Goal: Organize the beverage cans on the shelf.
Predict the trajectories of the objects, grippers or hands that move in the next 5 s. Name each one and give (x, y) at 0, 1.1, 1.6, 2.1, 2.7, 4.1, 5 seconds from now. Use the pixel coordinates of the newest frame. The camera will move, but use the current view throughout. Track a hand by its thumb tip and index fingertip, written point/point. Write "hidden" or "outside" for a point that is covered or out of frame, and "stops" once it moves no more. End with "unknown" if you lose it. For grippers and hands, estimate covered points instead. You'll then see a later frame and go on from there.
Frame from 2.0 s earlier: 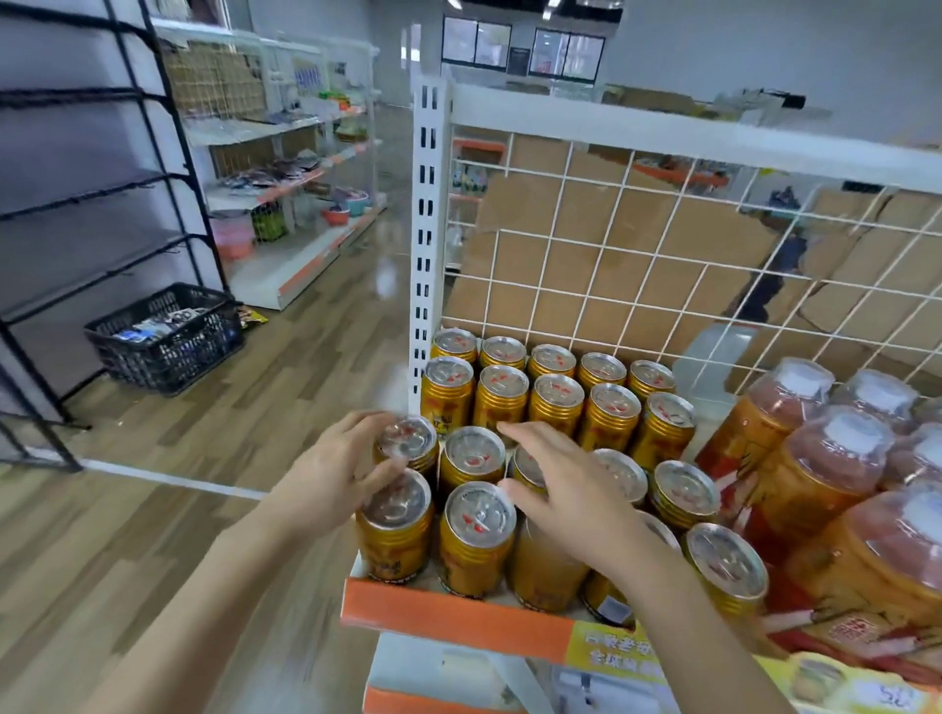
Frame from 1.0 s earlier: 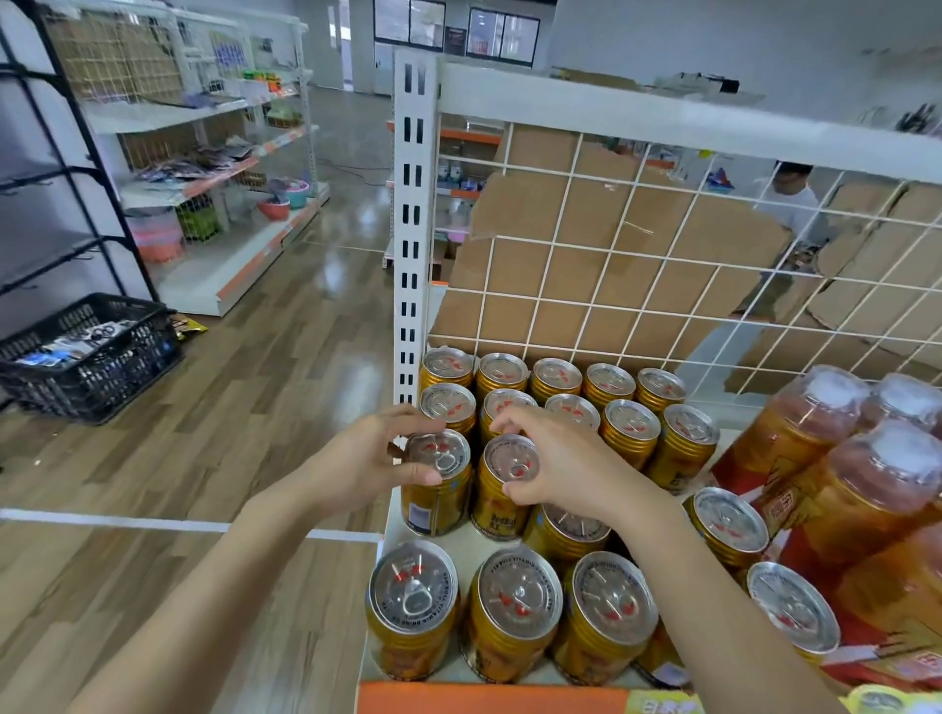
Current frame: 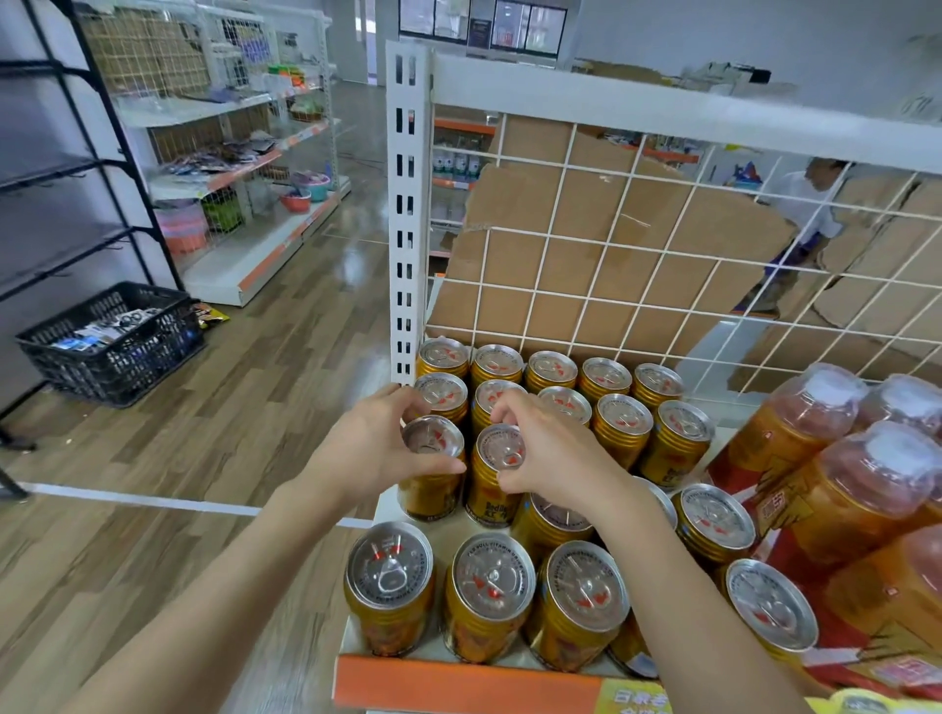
gold drink can: (553, 527) (553, 527) (553, 527) (553, 527) (576, 513) (586, 486) (594, 490)
gold drink can: (653, 509) (653, 509) (653, 509) (653, 509) (651, 515) (641, 490) (641, 491)
left hand: (470, 469)/(432, 411) (436, 480)/(427, 428) (435, 481)/(430, 427) (508, 486)/(513, 412) (563, 521)/(604, 464) (594, 491)/(595, 429) (617, 493)/(601, 421)
right hand: (493, 476)/(488, 415) (488, 469)/(508, 412) (489, 468)/(509, 416) (604, 474)/(604, 430) (627, 520)/(622, 460) (636, 488)/(626, 433) (668, 476)/(663, 419)

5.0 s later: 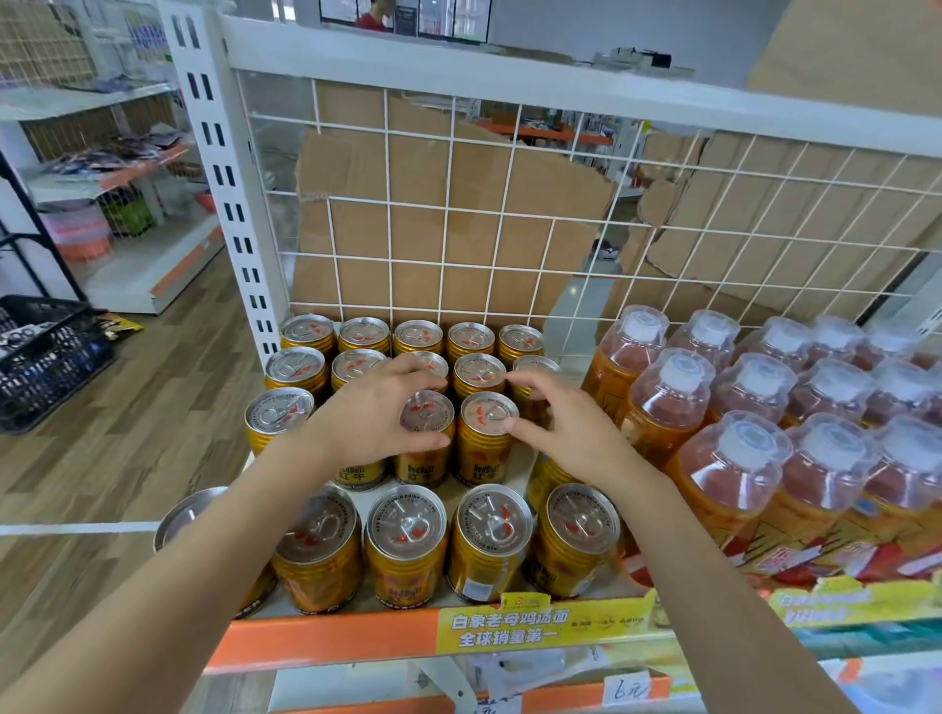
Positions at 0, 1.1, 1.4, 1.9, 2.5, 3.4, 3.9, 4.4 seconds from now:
gold drink can: (546, 480) (544, 439) (544, 440) (546, 440) (552, 428) stops
gold drink can: (213, 548) (213, 548) (213, 548) (213, 548) (216, 551) (219, 555) (252, 501) (281, 496)
gold drink can: (316, 549) (316, 549) (316, 549) (316, 549) (316, 549) (313, 552) (340, 504) (342, 499)
left hand: (454, 440)/(448, 377) (497, 416)/(504, 370) (497, 415)/(504, 372) (501, 415)/(503, 375) (330, 545)/(322, 481) (221, 581)/(219, 477) (261, 521)/(247, 434) (268, 550)/(263, 477)
right hand: (501, 419)/(499, 368) (522, 424)/(539, 369) (526, 427)/(538, 372) (527, 424)/(539, 362) (588, 551)/(573, 473) (278, 571)/(289, 460) (323, 519)/(337, 417) (328, 500)/(345, 424)

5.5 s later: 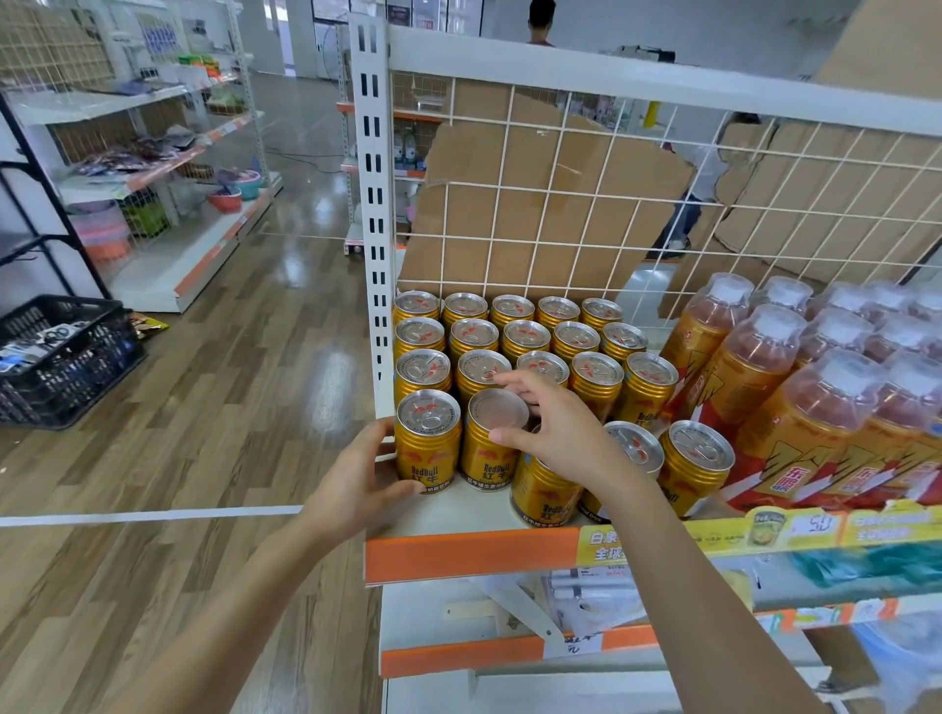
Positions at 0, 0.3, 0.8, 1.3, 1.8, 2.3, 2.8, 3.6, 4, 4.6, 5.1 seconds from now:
gold drink can: (546, 487) (546, 487) (552, 476) (561, 453) (558, 443) (558, 440) (568, 441) (568, 442) (570, 442) (581, 449) (581, 449)
gold drink can: (626, 459) (626, 459) (622, 468) (626, 440) stops
gold drink can: (692, 465) (692, 465) (692, 465) (692, 465) (692, 465) (692, 465) (692, 465) (692, 465) (692, 465) (698, 470) (683, 445)
left hand: (422, 483)/(413, 423) (439, 456)/(418, 381) (573, 487)/(578, 405) (577, 455)/(581, 390) (568, 449)/(575, 386) (565, 448)/(574, 389) (582, 447)/(568, 384) (572, 441)/(575, 378) (572, 444)/(572, 379) (647, 427)/(633, 378) (659, 433)/(627, 383)
right hand: (485, 430)/(490, 372) (559, 402)/(559, 362) (608, 473)/(597, 400) (612, 438)/(595, 374) (606, 430)/(603, 370) (615, 425)/(608, 377) (603, 424)/(613, 385) (607, 420)/(612, 397) (606, 417)/(620, 399) (668, 478)/(698, 421) (676, 451)/(705, 379)

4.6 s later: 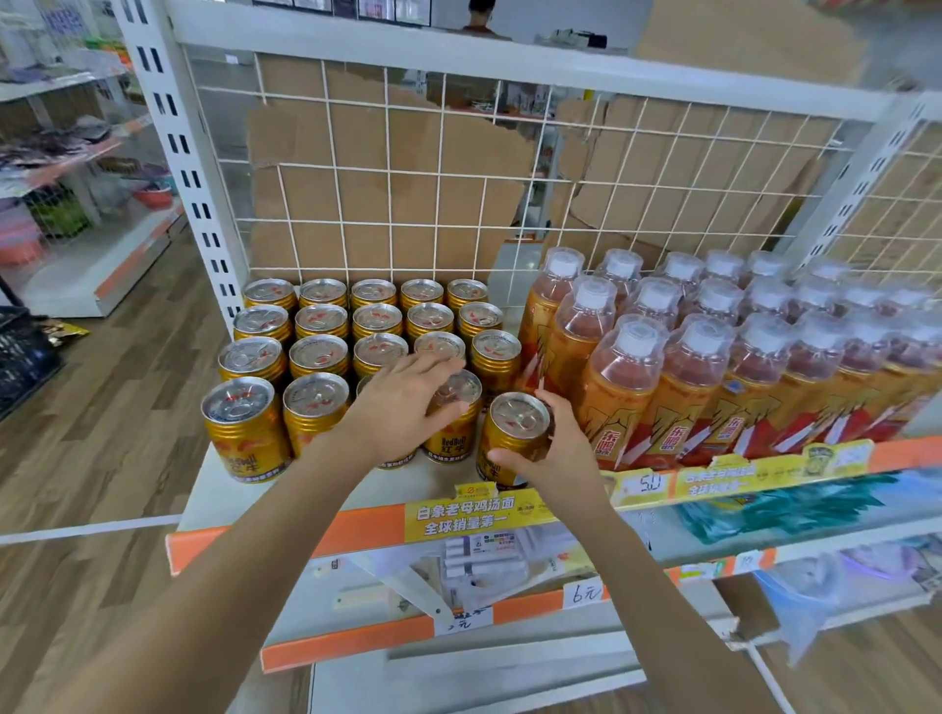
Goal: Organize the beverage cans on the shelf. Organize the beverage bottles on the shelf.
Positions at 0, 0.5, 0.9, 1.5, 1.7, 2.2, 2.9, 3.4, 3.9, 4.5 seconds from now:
gold drink can: (514, 439) (510, 417) (508, 414) stops
left hand: (468, 401)/(465, 354) (471, 405)/(463, 359) (469, 404)/(461, 359) (465, 405)/(463, 361) (468, 401)/(462, 359) (464, 425)/(463, 355) (415, 443)/(413, 385) (416, 516)/(399, 448) (560, 527)/(519, 452) (560, 315)/(538, 272)
right hand: (486, 449)/(527, 392) (507, 422)/(536, 351) (495, 406)/(505, 344) (512, 410)/(489, 351) (512, 408)/(489, 351) (512, 408)/(491, 354) (578, 447)/(578, 388) (743, 553)/(735, 484) (940, 585)/(927, 516) (781, 336)/(779, 291)

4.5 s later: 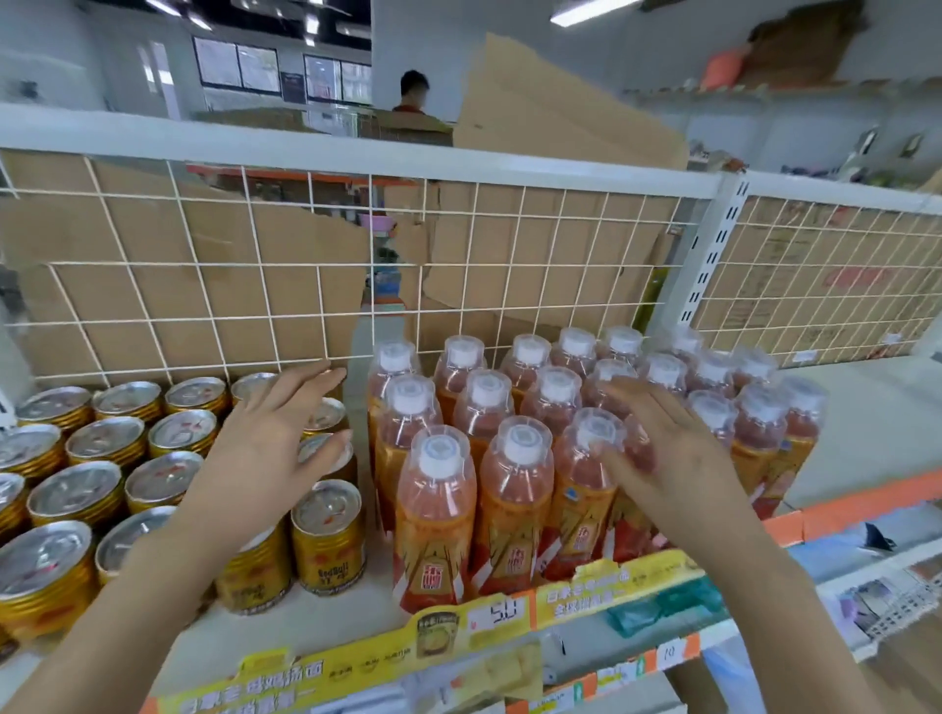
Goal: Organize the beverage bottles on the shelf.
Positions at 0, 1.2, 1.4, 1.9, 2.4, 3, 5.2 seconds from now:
orange drink bottle with clear cap: (389, 395) (399, 375) (400, 370) (405, 369) (404, 370) (411, 369) (451, 343)
orange drink bottle with clear cap: (458, 377) (455, 362) (453, 356) (454, 357) (454, 359) (457, 359) (497, 341)
left hand: (350, 430)/(343, 375) (414, 339)/(398, 312) (415, 329)/(402, 303) (419, 334)/(407, 294) (418, 348)/(407, 296) (425, 346)/(412, 296) unknown
right hand: (593, 441)/(593, 386) (454, 339)/(442, 311) (450, 332)/(437, 306) (449, 333)/(435, 308) (457, 343)/(430, 314) (459, 344)/(430, 307) (565, 355)/(545, 328)

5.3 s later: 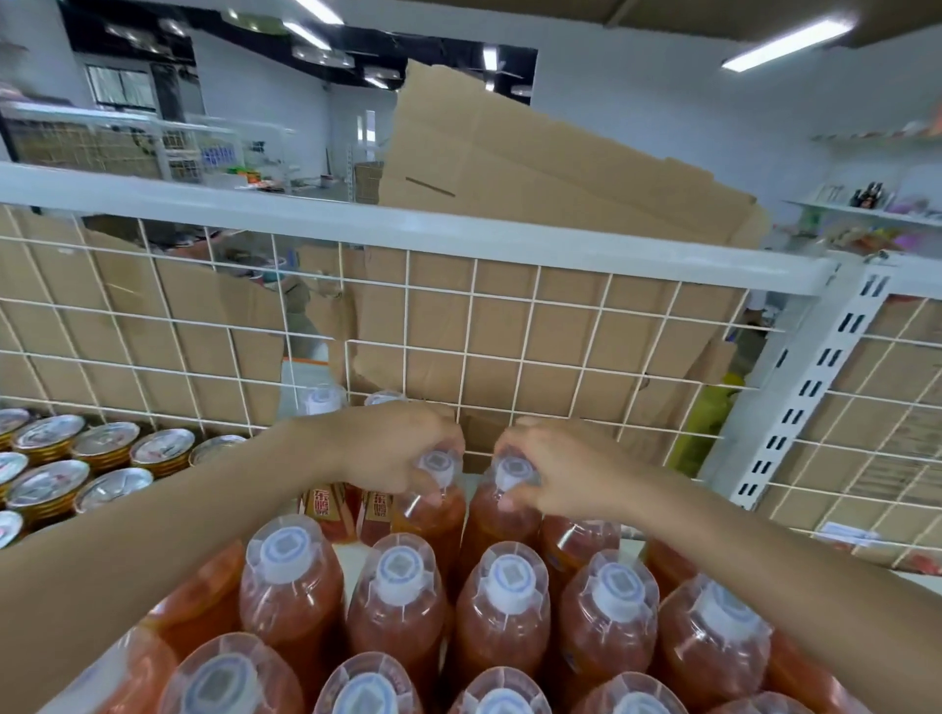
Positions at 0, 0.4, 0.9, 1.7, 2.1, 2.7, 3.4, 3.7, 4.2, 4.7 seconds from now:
orange drink bottle with clear cap: (428, 508) (451, 490) (448, 477) (444, 476) (441, 479) (651, 490) stops
orange drink bottle with clear cap: (503, 508) (512, 488) (506, 481) (503, 480) (503, 482) (571, 475) stops
orange drink bottle with clear cap: (578, 539) (578, 539) (578, 539) (578, 539) (578, 539) (578, 539) (578, 539) (582, 526) (569, 519) (575, 501)
orange drink bottle with clear cap: (670, 564) (670, 564) (670, 564) (670, 564) (670, 564) (670, 564) (670, 564) (685, 539) stops
left hand: (439, 473)/(464, 435) (476, 450)/(492, 413) (465, 446)/(488, 402) (466, 460)/(492, 397) (463, 458)/(496, 396) (529, 466)/(539, 398) (661, 520)/(617, 463) (604, 523)/(607, 474) (586, 502)/(598, 465) (581, 453)/(594, 425)
right hand: (490, 494)/(488, 445) (509, 455)/(504, 416) (517, 443)/(493, 404) (499, 448)/(493, 398) (505, 446)/(497, 397) (717, 496)/(708, 428) (766, 535)/(736, 471) (687, 542)/(660, 477) (670, 527)/(650, 475) (677, 529)/(660, 480)

